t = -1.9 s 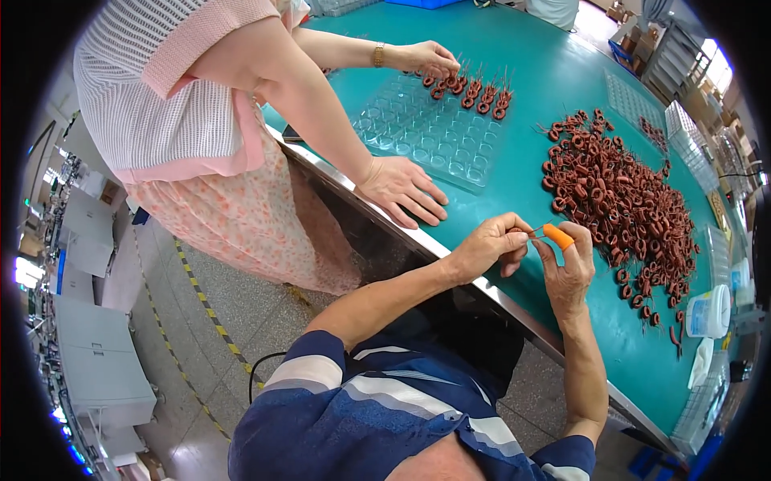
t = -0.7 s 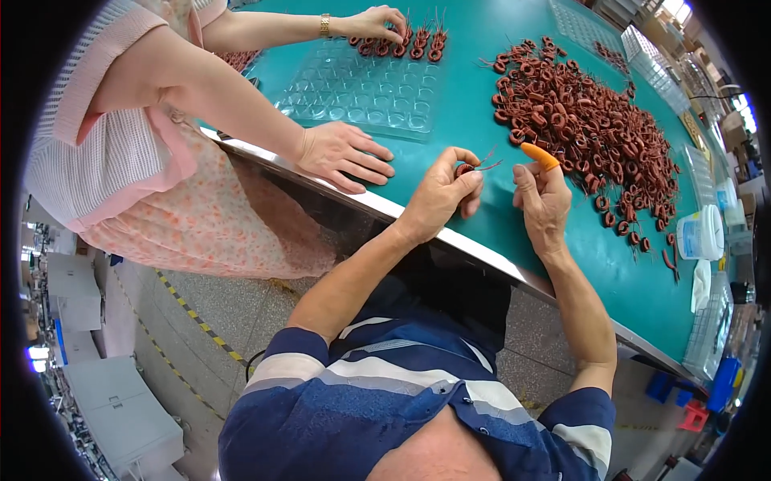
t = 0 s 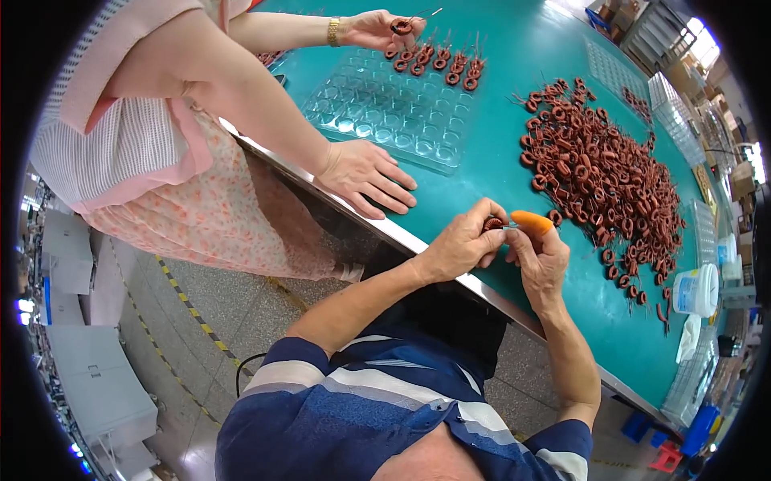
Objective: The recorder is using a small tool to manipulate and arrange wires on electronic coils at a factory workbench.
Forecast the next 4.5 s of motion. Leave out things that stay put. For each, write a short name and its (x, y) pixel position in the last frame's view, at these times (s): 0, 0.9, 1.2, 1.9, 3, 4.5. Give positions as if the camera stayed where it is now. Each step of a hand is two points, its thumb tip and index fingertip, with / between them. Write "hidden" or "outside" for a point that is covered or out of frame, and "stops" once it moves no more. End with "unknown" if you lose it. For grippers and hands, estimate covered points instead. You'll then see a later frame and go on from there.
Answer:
copper-wound ring coil: (494, 225) (447, 58) (435, 64) (444, 74) stops
copper-wound ring coil: hidden hidden hidden (552, 218) (542, 236) (530, 215)
left hand: (505, 232)/(505, 226) (500, 262)/(509, 228) (500, 265)/(508, 233) (494, 262)/(503, 210) (551, 236)/(556, 242) (536, 223)/(540, 207)
right hand: (510, 233)/(516, 214) (460, 52)/(461, 54) (439, 61)/(438, 58) (556, 245)/(563, 214) (564, 240)/(567, 234) (548, 220)/(552, 217)

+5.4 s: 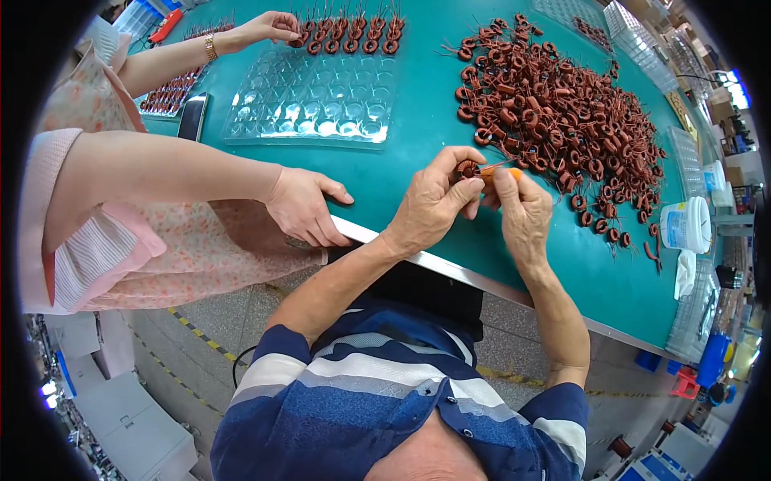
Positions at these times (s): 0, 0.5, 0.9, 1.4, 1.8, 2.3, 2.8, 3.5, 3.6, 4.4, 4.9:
copper-wound ring coil: (467, 172) (451, 167) (454, 179) (450, 183) (476, 193) (467, 187) (447, 193) (451, 193) (448, 199) (443, 204) (443, 196)
left hand: (482, 180)/(481, 163) (467, 178)/(465, 159) (469, 170)/(474, 178) (461, 182)/(466, 182) (474, 208)/(481, 184) (468, 186)/(477, 180) (447, 189)/(455, 184) (459, 189)/(460, 191) (458, 196)/(460, 196) (455, 210)/(453, 199) (449, 199)/(451, 198)
right hand: (499, 169)/(484, 175) (524, 159)/(514, 150) (486, 181)/(494, 170) (513, 160)/(502, 175) (493, 180)/(484, 194) (494, 178)/(490, 188) (469, 183)/(464, 181) (469, 195)/(488, 170) (469, 199)/(489, 179) (469, 189)/(479, 163) (462, 184)/(460, 173)

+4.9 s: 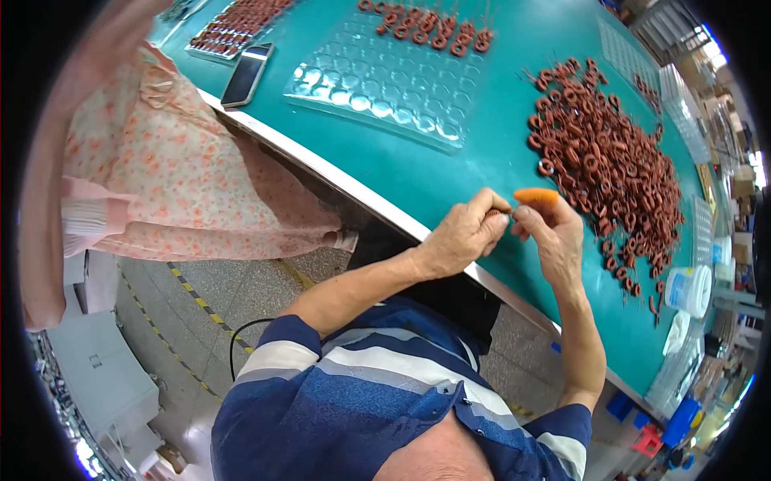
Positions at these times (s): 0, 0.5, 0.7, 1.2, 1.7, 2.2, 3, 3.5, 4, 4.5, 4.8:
copper-wound ring coil: (500, 213) (489, 53) (473, 50) (480, 57) stops
copper-wound ring coil: (635, 290) (635, 290) (635, 290) (635, 290) (635, 290) (630, 292) (573, 292) (578, 284) (570, 266) (565, 263) (564, 256)
left hand: (504, 217)/(504, 217) (498, 217)/(497, 191) (500, 223)/(503, 202) (493, 227)/(501, 209) (488, 217)/(495, 207) (570, 284)/(576, 273) (580, 306)/(585, 290) (580, 290)/(589, 276) (579, 280)/(582, 269) (575, 269)/(582, 265) (571, 270)/(580, 254)
right hand: (520, 206)/(518, 195) (509, 43)/(507, 42) (487, 34)/(486, 34) (615, 107)/(621, 95) (629, 297)/(647, 284) (621, 299)/(638, 291) (591, 287)/(584, 276) (586, 294)/(593, 298) (595, 280)/(587, 269) (589, 271)/(582, 260) (586, 284)/(575, 267)

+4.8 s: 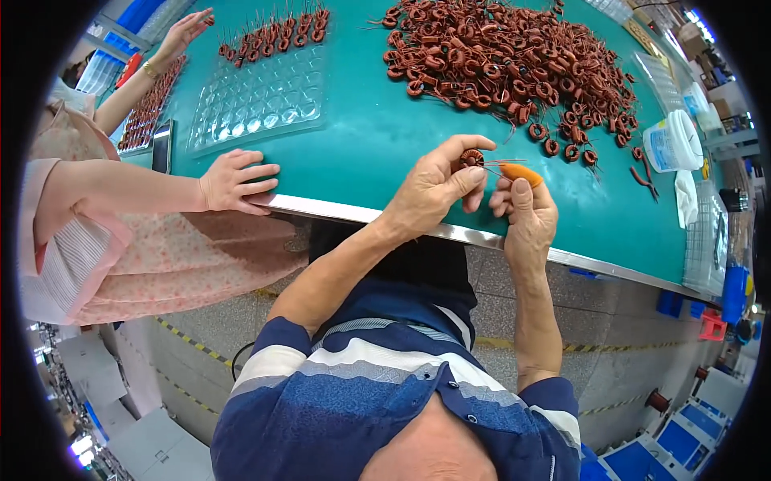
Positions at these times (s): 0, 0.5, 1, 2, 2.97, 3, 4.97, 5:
copper-wound ring coil: (471, 160) (484, 172) (479, 177) (477, 191) (484, 189) (482, 189) (466, 197) (465, 196)
left hand: (483, 169)/(494, 150) (494, 187)/(501, 166) (490, 190)/(498, 173) (494, 202)/(490, 184) (486, 199)/(497, 191) (485, 197)/(495, 190) (477, 205)/(481, 199) (476, 204)/(480, 197)
right hand: (521, 178)/(505, 168) (520, 178)/(503, 179) (530, 186)/(516, 183) (539, 190)/(530, 187) (519, 193)/(510, 198) (516, 193)/(509, 197) (499, 192)/(495, 191) (498, 191)/(495, 190)

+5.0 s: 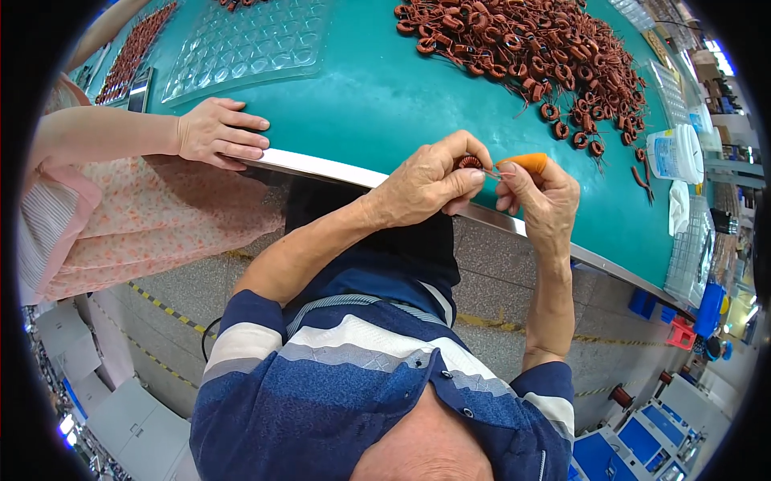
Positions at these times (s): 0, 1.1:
copper-wound ring coil: (470, 165) (453, 148)
left hand: (482, 175)/(485, 169) (458, 166)/(460, 133)
right hand: (506, 165)/(500, 164) (479, 149)/(474, 142)

